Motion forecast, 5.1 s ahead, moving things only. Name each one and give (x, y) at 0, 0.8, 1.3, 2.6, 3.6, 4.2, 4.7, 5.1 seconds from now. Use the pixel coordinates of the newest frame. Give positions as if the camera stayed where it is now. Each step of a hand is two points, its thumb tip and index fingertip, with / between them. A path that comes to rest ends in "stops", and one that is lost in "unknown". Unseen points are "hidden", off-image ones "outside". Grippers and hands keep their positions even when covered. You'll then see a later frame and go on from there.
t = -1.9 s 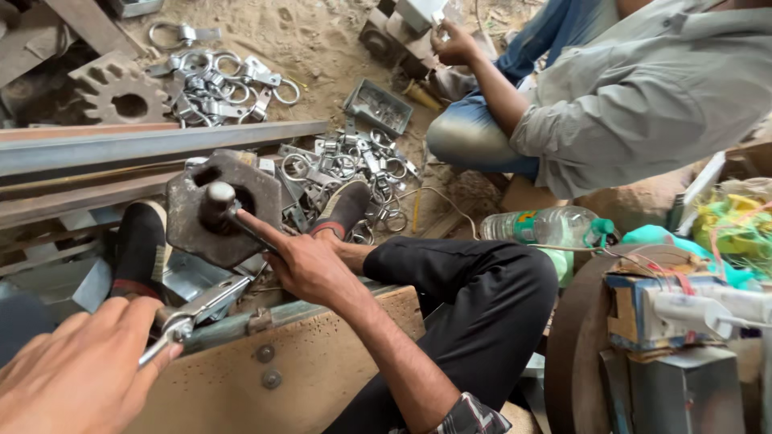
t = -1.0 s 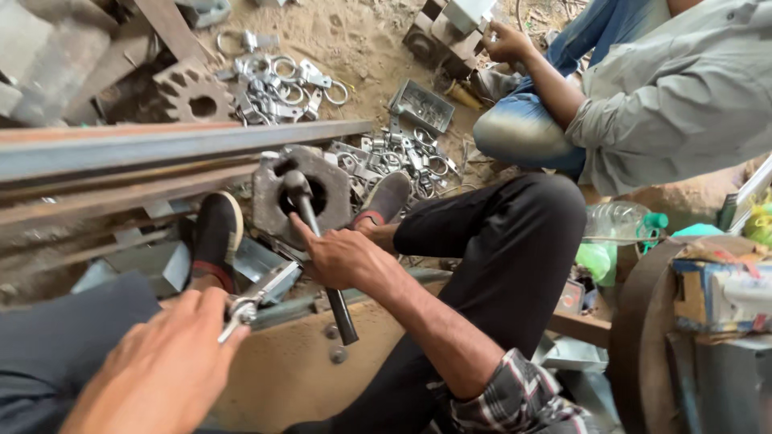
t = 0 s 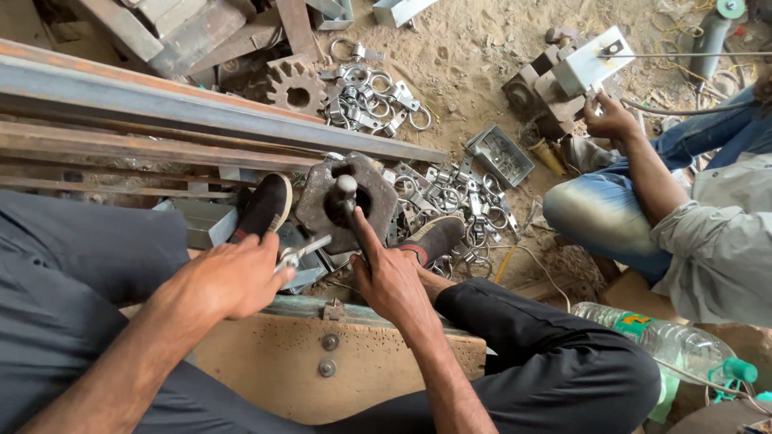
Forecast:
shiny metal bracket with ring: (291, 257) (275, 277) (278, 266) stops
left hand: (289, 267)/(265, 247) (270, 291)/(245, 276) (273, 279)/(248, 271) (275, 283)/(247, 279) (275, 283)/(252, 274) (272, 282)/(246, 279) stops
right hand: (356, 259)/(364, 205) (358, 244)/(360, 188) (359, 245)/(361, 190) stops

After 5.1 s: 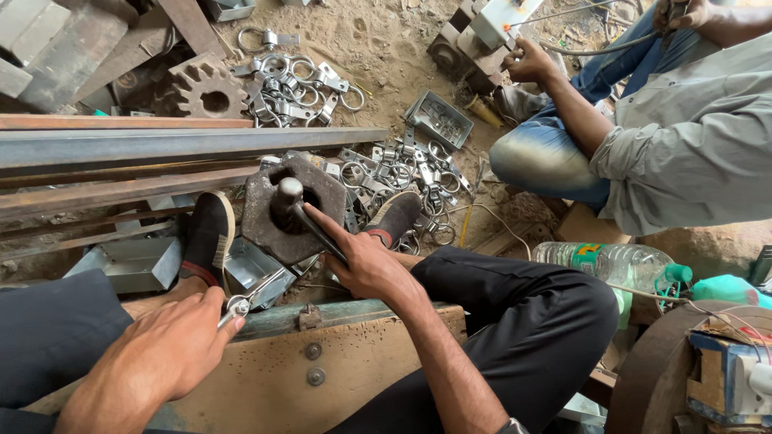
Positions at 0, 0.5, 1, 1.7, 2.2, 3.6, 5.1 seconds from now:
ball-peen hammer with dark handle: (311, 223) (311, 224) (310, 222) (310, 223) (317, 232) (310, 206) (318, 209)
shiny metal bracket with ring: (239, 305) (239, 305) (237, 304) (237, 304) (239, 273) (273, 218) (273, 215)
left hand: (235, 319)/(204, 320) (235, 321)/(204, 322) (233, 319)/(204, 323) (231, 319)/(202, 321) (232, 291)/(208, 290) (286, 234)/(244, 199) (282, 234)/(256, 202)
right hand: (328, 260)/(313, 203) (325, 260)/(311, 201) (324, 260)/(311, 203) (322, 260)/(310, 201) (322, 263)/(313, 210) (320, 242)/(311, 186) (318, 236)/(321, 187)

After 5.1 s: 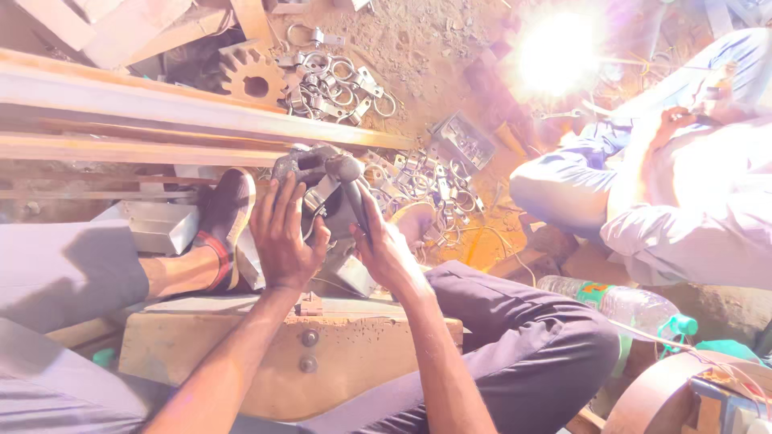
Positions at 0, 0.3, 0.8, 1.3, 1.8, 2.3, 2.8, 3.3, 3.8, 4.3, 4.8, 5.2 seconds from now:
ball-peen hammer with dark handle: (357, 203) (359, 204) (359, 203) (357, 203) (348, 205) (353, 202) (353, 204) (353, 203) (354, 194) (369, 177) (353, 191) (348, 188)
left hand: (318, 220)/(300, 185) (317, 218)/(301, 184) (318, 218)/(300, 184) (317, 217)/(299, 183) (314, 217)/(296, 182) (314, 216)/(298, 183) (314, 217)/(297, 184) (315, 217)/(297, 183) (315, 217)/(290, 177) (329, 218)/(290, 169) stops
right hand: (351, 228)/(364, 182) (353, 231)/(362, 182) (353, 230)/(363, 180) (352, 229)/(361, 182) (344, 230)/(356, 182) (349, 226)/(357, 181) (348, 228)/(356, 183) (350, 229)/(359, 184) (356, 222)/(367, 173) (375, 207)/(371, 162) (358, 221)/(347, 171) (355, 227)/(345, 169)

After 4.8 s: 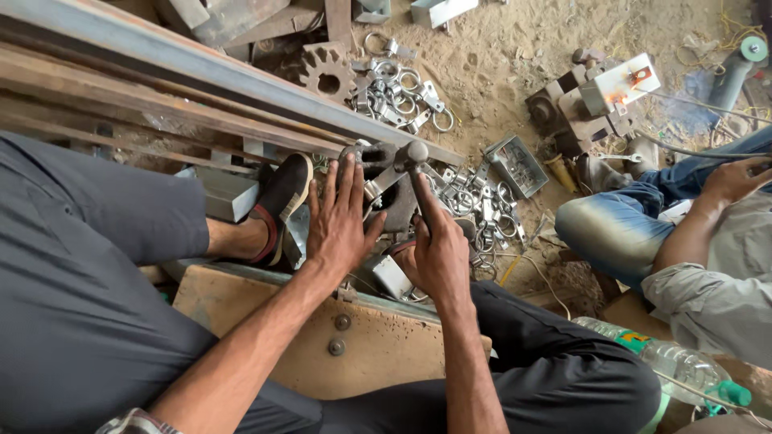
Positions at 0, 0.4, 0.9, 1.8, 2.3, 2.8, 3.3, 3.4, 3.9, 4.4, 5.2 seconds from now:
ball-peen hammer with dark handle: (421, 192) (417, 188) (414, 184) (413, 184) (413, 183) (407, 183) (415, 183) (414, 183) (413, 183) stops

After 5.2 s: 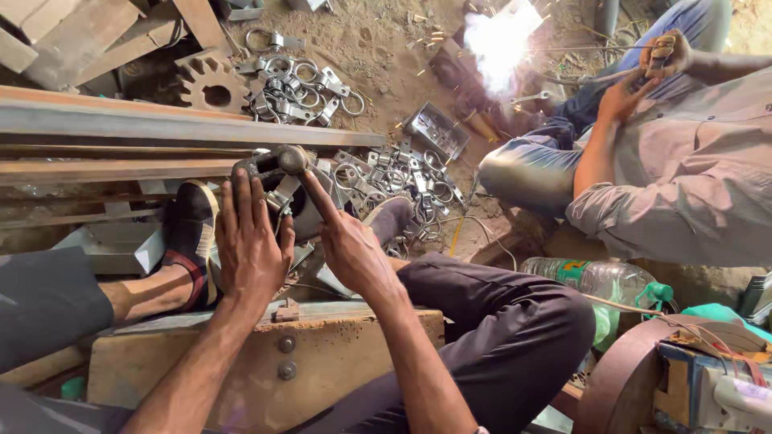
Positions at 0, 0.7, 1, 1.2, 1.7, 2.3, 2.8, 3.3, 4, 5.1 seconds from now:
ball-peen hammer with dark handle: (310, 194) (325, 191) (331, 195) (332, 195) (317, 196) (314, 194) (314, 195) (313, 195) (313, 191) (315, 186)
shiny metal bracket with ring: (277, 200) (276, 201) (276, 209) (262, 208) (270, 205) (274, 201) (274, 201) (271, 202) (270, 201) (273, 195)
left hand: (288, 218)/(252, 176) (280, 250)/(251, 191) (256, 253)/(261, 216) (243, 237)/(242, 212) (277, 225)/(244, 182) (283, 221)/(248, 182) (289, 221)/(250, 181) (295, 224)/(247, 182) (291, 224)/(242, 186) (294, 219)/(248, 178)
right hand: (325, 229)/(317, 173) (325, 219)/(325, 168) (332, 217)/(334, 167) (334, 218)/(338, 170) (321, 215)/(315, 170) (316, 223)/(310, 171) (318, 226)/(308, 174) (317, 227)/(311, 171) (319, 227)/(317, 173) (321, 220)/(319, 165)

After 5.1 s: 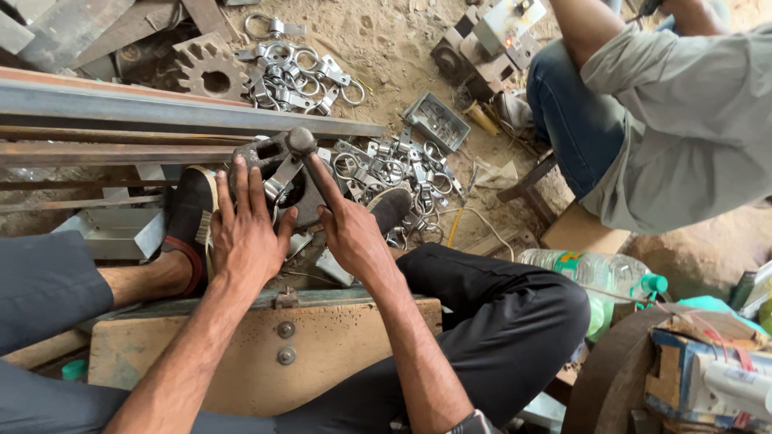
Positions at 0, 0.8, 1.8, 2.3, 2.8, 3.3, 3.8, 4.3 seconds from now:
ball-peen hammer with dark handle: (317, 177) (317, 185) (330, 168) (314, 181) (355, 180) (354, 184) (344, 165) (319, 181)
shiny metal bracket with ring: (274, 187) (275, 193) (276, 191) (273, 196) (270, 191) (256, 194) (271, 186) (276, 188)
left hand: (295, 211)/(249, 170) (297, 215)/(251, 173) (284, 212)/(252, 173) (283, 215)/(248, 177) (270, 246)/(243, 190) (228, 228)/(235, 196) (281, 208)/(242, 164) (280, 208)/(250, 167)
right hand: (322, 211)/(321, 156) (320, 216)/(318, 161) (335, 198)/(330, 154) (322, 213)/(309, 162) (349, 197)/(366, 158) (344, 199)/(363, 157) (345, 191)/(353, 150) (325, 210)/(314, 163)

